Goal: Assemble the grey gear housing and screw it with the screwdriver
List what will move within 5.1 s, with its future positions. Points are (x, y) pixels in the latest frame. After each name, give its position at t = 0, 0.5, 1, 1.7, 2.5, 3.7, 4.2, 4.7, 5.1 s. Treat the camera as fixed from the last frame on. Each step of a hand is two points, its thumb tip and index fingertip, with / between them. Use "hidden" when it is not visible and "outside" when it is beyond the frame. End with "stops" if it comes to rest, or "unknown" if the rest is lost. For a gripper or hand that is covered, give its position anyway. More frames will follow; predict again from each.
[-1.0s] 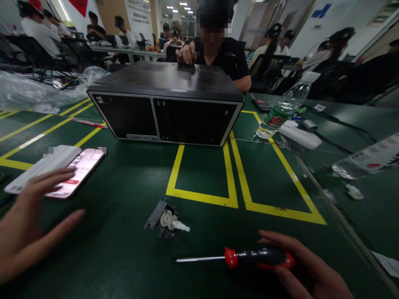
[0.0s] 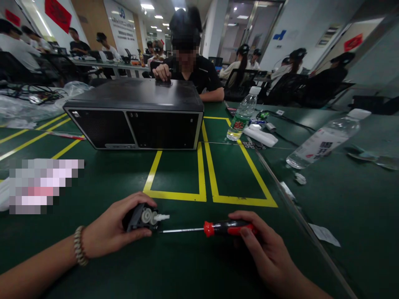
red and black screwdriver: (214, 228) (213, 228) (213, 229) (206, 234) (205, 238) (208, 226) (209, 229) (206, 222) (206, 229)
right hand: (240, 227)/(229, 218) (240, 231)/(228, 219) (240, 228)/(229, 218) (233, 250)/(220, 226) (306, 163)/(292, 198) (234, 234)/(228, 213) (235, 238)/(234, 214) (232, 222)/(224, 214) (233, 234)/(227, 228)

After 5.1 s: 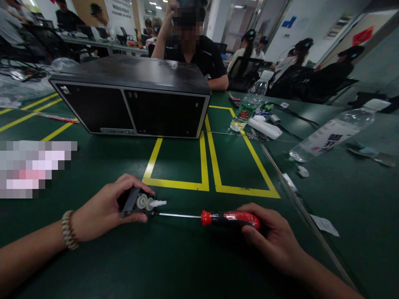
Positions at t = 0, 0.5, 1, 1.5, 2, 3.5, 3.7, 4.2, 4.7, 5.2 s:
red and black screwdriver: (210, 218) (210, 217) (210, 214) (209, 214) (209, 216) (208, 215) (208, 216) (207, 211) (208, 216) (207, 212)
right hand: (239, 224)/(233, 218) (240, 224)/(234, 218) (240, 221)/(233, 211) (241, 224)/(234, 203) (239, 219)/(236, 228) (235, 222)/(232, 222) (233, 214)/(237, 232) (237, 220)/(227, 201) (235, 213)/(239, 232) (232, 222)/(225, 203)

